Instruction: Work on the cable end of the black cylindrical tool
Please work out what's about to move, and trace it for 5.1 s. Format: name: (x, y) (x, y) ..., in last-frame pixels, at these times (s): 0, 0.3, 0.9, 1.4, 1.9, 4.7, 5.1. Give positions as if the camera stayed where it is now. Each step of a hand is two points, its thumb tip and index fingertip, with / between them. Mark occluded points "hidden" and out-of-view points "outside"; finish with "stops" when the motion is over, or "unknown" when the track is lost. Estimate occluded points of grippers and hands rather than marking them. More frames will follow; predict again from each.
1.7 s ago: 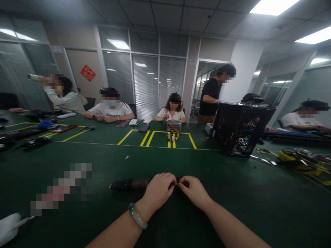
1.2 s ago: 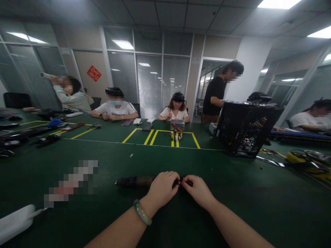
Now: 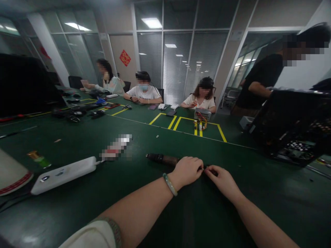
black cylindrical tool with cable: (173, 161) (174, 162) (174, 161) (173, 162) (173, 162) hidden outside
left hand: (203, 170)/(202, 168) (202, 170)/(202, 169) (202, 169)/(203, 169) (201, 169)/(202, 169) (201, 170)/(204, 170) (205, 171)/(205, 164) (226, 224)/(231, 196)

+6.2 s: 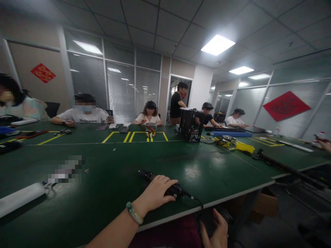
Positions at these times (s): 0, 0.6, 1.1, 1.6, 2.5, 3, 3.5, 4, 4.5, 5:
black cylindrical tool with cable: (160, 183) (152, 180) (126, 169) (126, 163) (130, 160) stops
left hand: (176, 202)/(179, 182) (169, 191)/(171, 174) (144, 169)/(145, 158) (144, 164)/(145, 156) (150, 159)/(150, 158) stops
right hand: (203, 223)/(213, 212) (201, 200)/(198, 204) (170, 159)/(165, 158) (159, 164)/(159, 163) (154, 158)/(154, 159) (154, 159)/(154, 160) stops

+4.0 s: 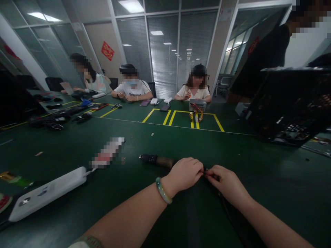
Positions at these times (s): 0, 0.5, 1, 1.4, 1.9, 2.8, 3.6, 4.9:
left hand: (204, 175)/(203, 173) (202, 171)/(201, 171) (203, 171)/(201, 171) (203, 172)/(202, 171) (201, 172)/(204, 172) stops

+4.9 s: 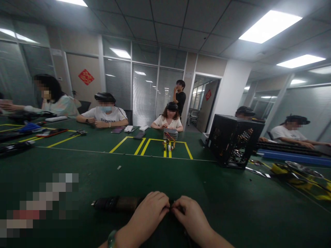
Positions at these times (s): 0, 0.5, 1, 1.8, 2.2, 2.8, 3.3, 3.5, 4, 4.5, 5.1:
left hand: (166, 209)/(169, 211) (167, 208)/(169, 210) (167, 209)/(169, 210) (164, 208)/(168, 208) (165, 208)/(170, 207) (166, 207)/(171, 207) (165, 208)/(170, 207) (165, 209)/(169, 206) (166, 208)/(170, 207) (167, 208)/(169, 208) (167, 207)/(170, 204)

